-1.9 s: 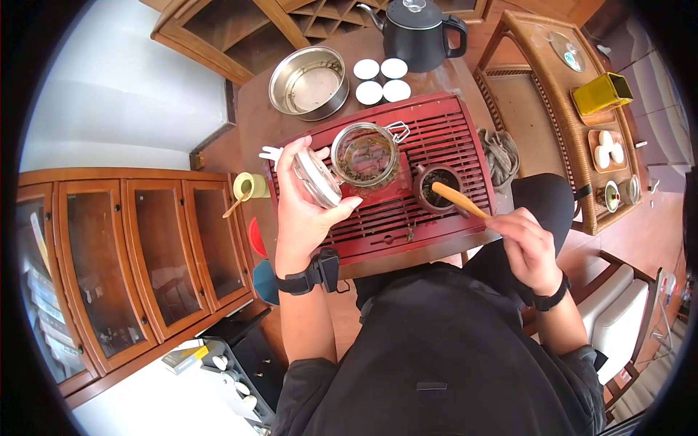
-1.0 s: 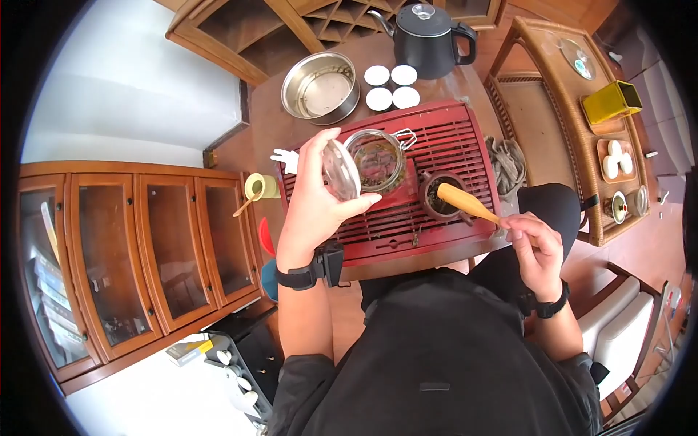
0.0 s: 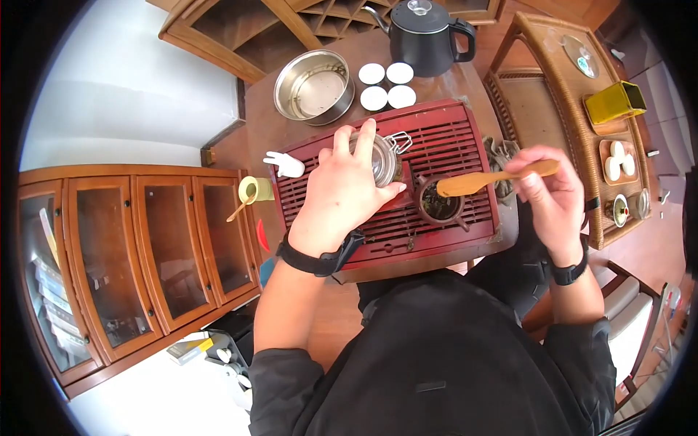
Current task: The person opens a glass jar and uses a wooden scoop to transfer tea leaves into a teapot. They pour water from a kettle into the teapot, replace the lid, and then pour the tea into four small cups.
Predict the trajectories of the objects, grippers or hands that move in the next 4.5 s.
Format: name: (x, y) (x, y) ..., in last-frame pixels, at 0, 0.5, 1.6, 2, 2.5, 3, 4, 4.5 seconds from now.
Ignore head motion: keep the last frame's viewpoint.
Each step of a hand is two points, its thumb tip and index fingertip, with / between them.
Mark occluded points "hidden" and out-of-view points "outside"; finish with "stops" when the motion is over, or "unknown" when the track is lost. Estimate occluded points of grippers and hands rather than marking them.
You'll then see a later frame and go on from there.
wooden tea scoop: (489, 179) (499, 164) (402, 126) (400, 129) (478, 123) (472, 116) (416, 116) (412, 110)
left hand: (391, 187)/(366, 124) (391, 189)/(367, 125) (389, 189)/(365, 125) (389, 187)/(364, 125) (388, 184)/(361, 126) (392, 185)/(378, 134) (399, 180)/(384, 135) (400, 179)/(385, 135)
right hand: (521, 176)/(522, 152) (533, 116)/(523, 117) (400, 148)/(394, 130) (400, 141)/(399, 133) (408, 148)/(399, 146) (416, 151)/(393, 147) (400, 133)/(403, 133) (405, 132)/(402, 133)

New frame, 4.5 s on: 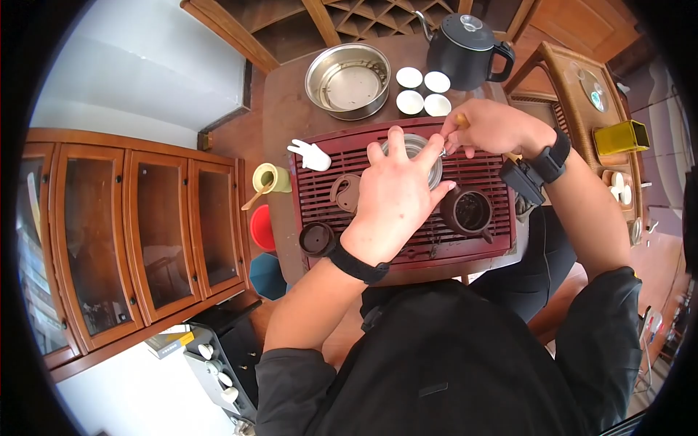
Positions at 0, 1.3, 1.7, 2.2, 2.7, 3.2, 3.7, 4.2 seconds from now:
glass clip-top jar of tea leaves: (419, 159) (418, 159) (418, 158) (417, 161) (422, 170) (298, 120) (233, 98) (271, 82)
wooden tea scoop: (461, 121) hidden (463, 127) (495, 122) (599, 222) (607, 255) hidden hidden
left hand: (444, 186)/(437, 141) (444, 186)/(435, 139) (443, 186)/(432, 138) (439, 193)/(426, 137) (417, 199)/(420, 137) (310, 162)/(260, 64) (239, 115)/(209, 64) (269, 94)/(257, 59)
right hand: (453, 141)/(446, 141) (450, 143)/(446, 145) (448, 151)/(450, 148) (471, 137)/(473, 132) (578, 195)/(568, 192) (613, 227)/(607, 220) (640, 231)/(632, 225) (632, 213)/(625, 209)

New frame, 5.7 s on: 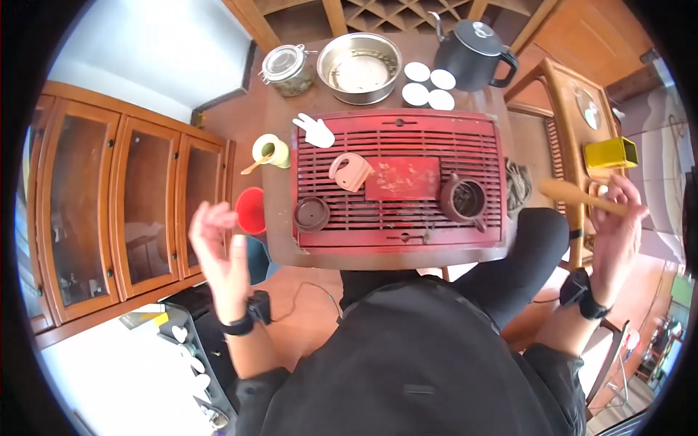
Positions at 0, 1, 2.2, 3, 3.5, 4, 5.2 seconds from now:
wooden tea scoop: (578, 196) (344, 211) (224, 133) (251, 142) (246, 136) stops
black gooseneck kettle: (471, 56) (471, 56) (471, 56) (471, 56) (471, 56) (471, 56) (571, 209)
left hand: (238, 231)/(206, 202) (380, 296)/(382, 254) (237, 141)/(235, 131) (259, 152)/(263, 147) (242, 164)/(246, 157) (246, 222)/(241, 207) (274, 238)/(270, 209)
right hand: (646, 206)/(615, 178) (410, 245)/(411, 250) (524, 231)/(526, 225) (531, 210)/(533, 204) (504, 63)/(512, 56) (495, 61)/(499, 48) (599, 246)/(612, 196)

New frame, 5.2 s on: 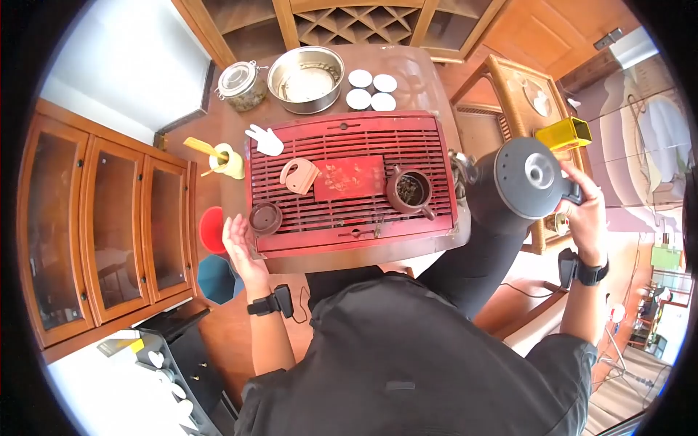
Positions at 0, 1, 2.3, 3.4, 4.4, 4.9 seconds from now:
black gooseneck kettle: (517, 183) (492, 189) (490, 186) (486, 185) stops
right hand: (551, 212)/(558, 165) (521, 213)/(522, 165) (522, 210)/(521, 162) (518, 208)/(517, 160) (518, 207)/(513, 159) (517, 205)/(512, 157)

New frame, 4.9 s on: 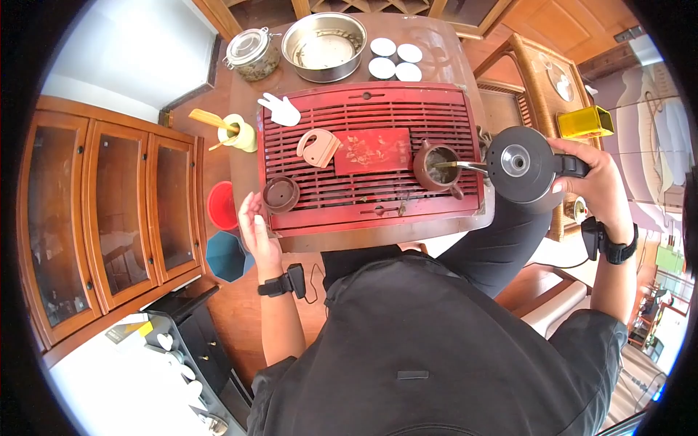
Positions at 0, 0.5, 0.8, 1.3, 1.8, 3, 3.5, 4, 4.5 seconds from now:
black gooseneck kettle: (520, 167) (521, 167) (520, 167) (523, 164) (527, 165) (461, 18) (438, 27) stops
brown clay teapot lid: (281, 194) (281, 194) (281, 194) (281, 194) (281, 194) (281, 194) (281, 194) (280, 195) (341, 205)
left hand: (256, 214)/(250, 194) (256, 214)/(250, 193) (253, 214)/(248, 195) (256, 214)/(249, 194) (256, 213)/(250, 193) (253, 213)/(249, 195) (304, 216)/(246, 178) (296, 207)/(252, 168) (371, 233)/(296, 162)
right hand: (553, 192)/(550, 142) (552, 193)/(550, 142) (552, 192)/(549, 142) (553, 190)/(550, 142) (558, 191)/(557, 140) (488, 24)/(496, 15) (465, 31)/(471, 20) (508, 34)/(517, 30) (487, 198)/(472, 178)

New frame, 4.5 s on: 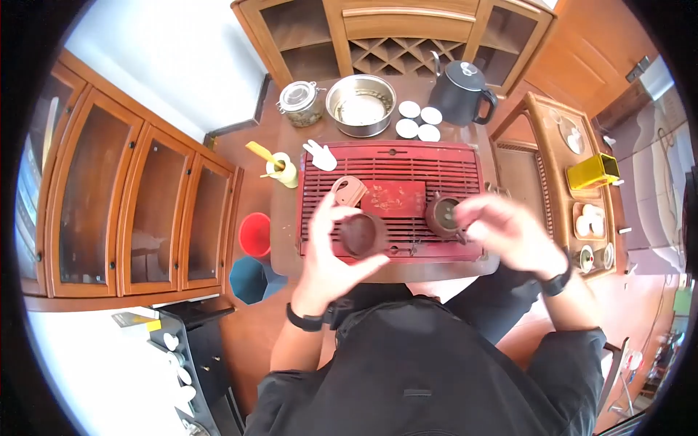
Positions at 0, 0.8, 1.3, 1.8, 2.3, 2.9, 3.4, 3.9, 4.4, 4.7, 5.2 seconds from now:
brown clay teapot lid: (361, 234) (428, 259) (454, 218) stops
small terracotta-colored stand: (349, 191) (349, 191) (349, 191) (349, 191) (349, 191) (352, 191) (341, 194) (332, 196) stops
small white teacup: (429, 133) (429, 133) (429, 133) (429, 133) (429, 133) (426, 133) (426, 132) (402, 151) (365, 189) stops
left hand: (382, 258)/(331, 194) (445, 288)/(427, 226) (419, 275)/(383, 201) (322, 239)/(271, 215) (307, 238)/(273, 216) (359, 203)/(344, 166) (346, 200)/(330, 163) (301, 211)/(283, 193) (296, 239)/(286, 220) stops
right hand: (470, 230)/(461, 216) (449, 266)/(423, 236) (452, 239)/(453, 191) (452, 229)/(446, 189) (458, 184)/(461, 153) (421, 134)/(445, 120) (419, 136)/(439, 126) (402, 160)/(410, 141) (370, 200)/(370, 175) (366, 167)/(377, 149) (398, 135)/(419, 120)

